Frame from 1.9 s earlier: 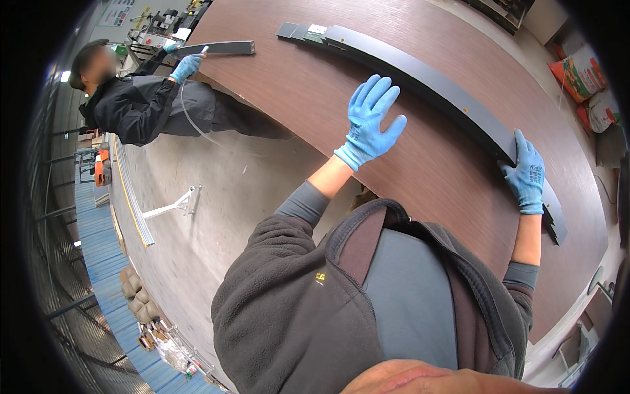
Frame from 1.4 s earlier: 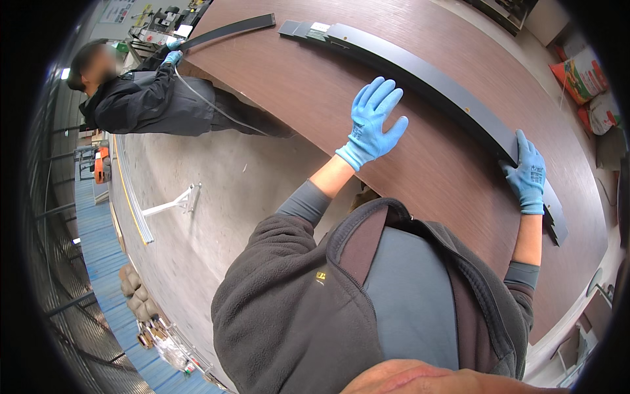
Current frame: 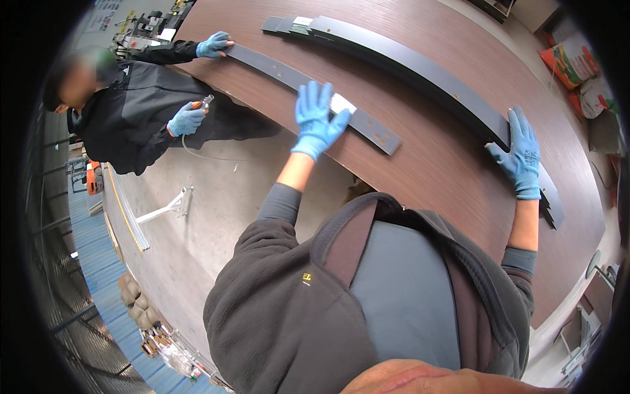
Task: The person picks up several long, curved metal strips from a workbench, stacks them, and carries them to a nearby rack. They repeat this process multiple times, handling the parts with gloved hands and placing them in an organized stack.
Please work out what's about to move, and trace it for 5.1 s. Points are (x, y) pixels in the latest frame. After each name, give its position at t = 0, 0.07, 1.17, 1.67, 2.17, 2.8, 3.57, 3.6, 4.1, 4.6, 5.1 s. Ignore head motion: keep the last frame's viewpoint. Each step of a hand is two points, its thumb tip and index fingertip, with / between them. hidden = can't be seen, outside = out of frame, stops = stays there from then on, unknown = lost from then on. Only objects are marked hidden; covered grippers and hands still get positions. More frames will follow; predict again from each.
stack of long dark grey strips: (433, 81) (433, 81) (433, 81) (433, 81) (433, 81) (433, 81) (422, 82) (423, 83) (411, 94) (418, 96) (425, 149)
grey strip with drilled holes and white label: (293, 79) (311, 86) (401, 159) (498, 151) (441, 56) (428, 87) (431, 80) (432, 81) (360, 113) (335, 126) (309, 188)
left hand: (348, 114)/(327, 85) (363, 125)/(344, 95) (280, 116)/(261, 92) (344, 88)/(363, 52) (378, 57)/(390, 30) (380, 70)/(392, 29) (428, 81)/(437, 92) (427, 82)/(439, 91) (397, 96)/(425, 94) (403, 92)/(427, 92) (409, 144)/(431, 152)
right hand: (494, 139)/(512, 108) (484, 136)/(503, 104) (458, 211)/(463, 186) (508, 191)/(518, 167) (520, 159)/(528, 129) (486, 145)/(494, 107) (462, 115)/(455, 94) (462, 116)/(455, 94) (435, 148)/(447, 95) (434, 152)/(448, 95) (402, 209)/(446, 165)

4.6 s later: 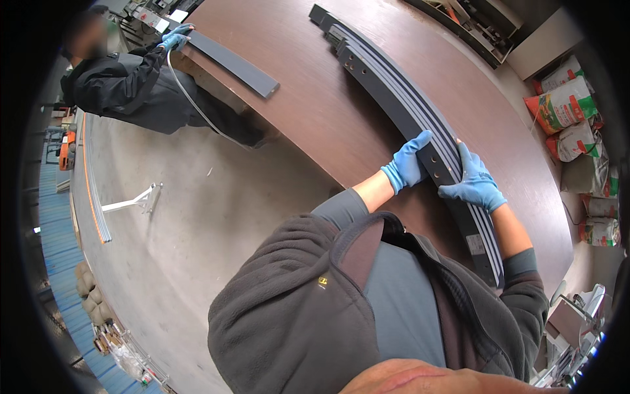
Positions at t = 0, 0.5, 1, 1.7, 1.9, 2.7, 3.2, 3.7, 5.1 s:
stack of long dark grey strips: (433, 136) (433, 186) (419, 234) (420, 259) (431, 258) (505, 250) (552, 223) (568, 231) (553, 200)
grey strip with drilled holes and white label: (435, 169) (413, 218) (382, 246) (405, 241) (419, 236) (508, 220) (554, 197) (572, 214) (555, 189)
left hand: (427, 132)/(446, 134) (423, 181)/(441, 191) (408, 219)/(424, 236) (443, 249)/(432, 267) (449, 251)/(435, 266) (520, 251)/(507, 253) (561, 221)/(553, 220) (576, 233)/(570, 230) (561, 211)/(550, 207)
right hand: (444, 191)/(461, 140) (409, 240)/(452, 203) (364, 263)/(420, 260) (384, 238)/(409, 277) (404, 229)/(417, 276) (511, 199)/(489, 248) (557, 176)/(545, 213) (578, 194)/(567, 221) (562, 176)/(550, 192)

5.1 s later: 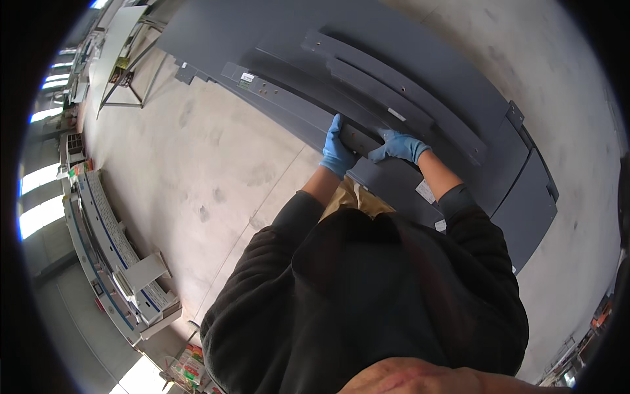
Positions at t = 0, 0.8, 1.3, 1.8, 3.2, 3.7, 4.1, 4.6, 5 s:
stack of long dark grey strips: (352, 130) (372, 140) (375, 121) (379, 100) (379, 100) hidden hidden hidden hidden
grey strip with drilled holes and white label: (360, 144) (380, 153) (382, 133) (388, 111) (388, 111) hidden hidden hidden hidden
left hand: (336, 115)/(353, 117) (362, 123)/(374, 132) (355, 94)/(332, 90) (235, 65)/(235, 72) (498, 268)/(509, 245) (510, 339)/(507, 336) (503, 393)/(504, 391) outside outside
right hand: (369, 157)/(367, 131) (387, 169)/(400, 137) (397, 159)/(402, 124) (398, 137)/(402, 104) (361, 322)/(361, 321) (440, 381)/(431, 376) outside outside outside

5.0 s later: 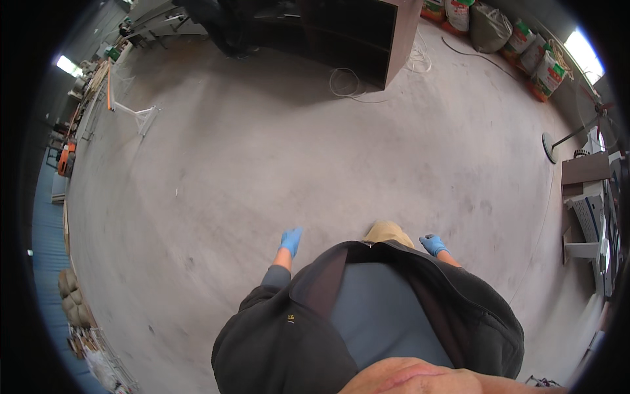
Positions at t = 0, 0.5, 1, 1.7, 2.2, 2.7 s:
left hand: (298, 226)/(298, 233) (314, 150)/(314, 158) (287, 92)/(287, 97) (300, 20)/(299, 26) (301, 12)/(301, 18) outside
right hand: (415, 236)/(420, 237) (417, 137)/(423, 141) (354, 42)/(358, 45) outside outside outside

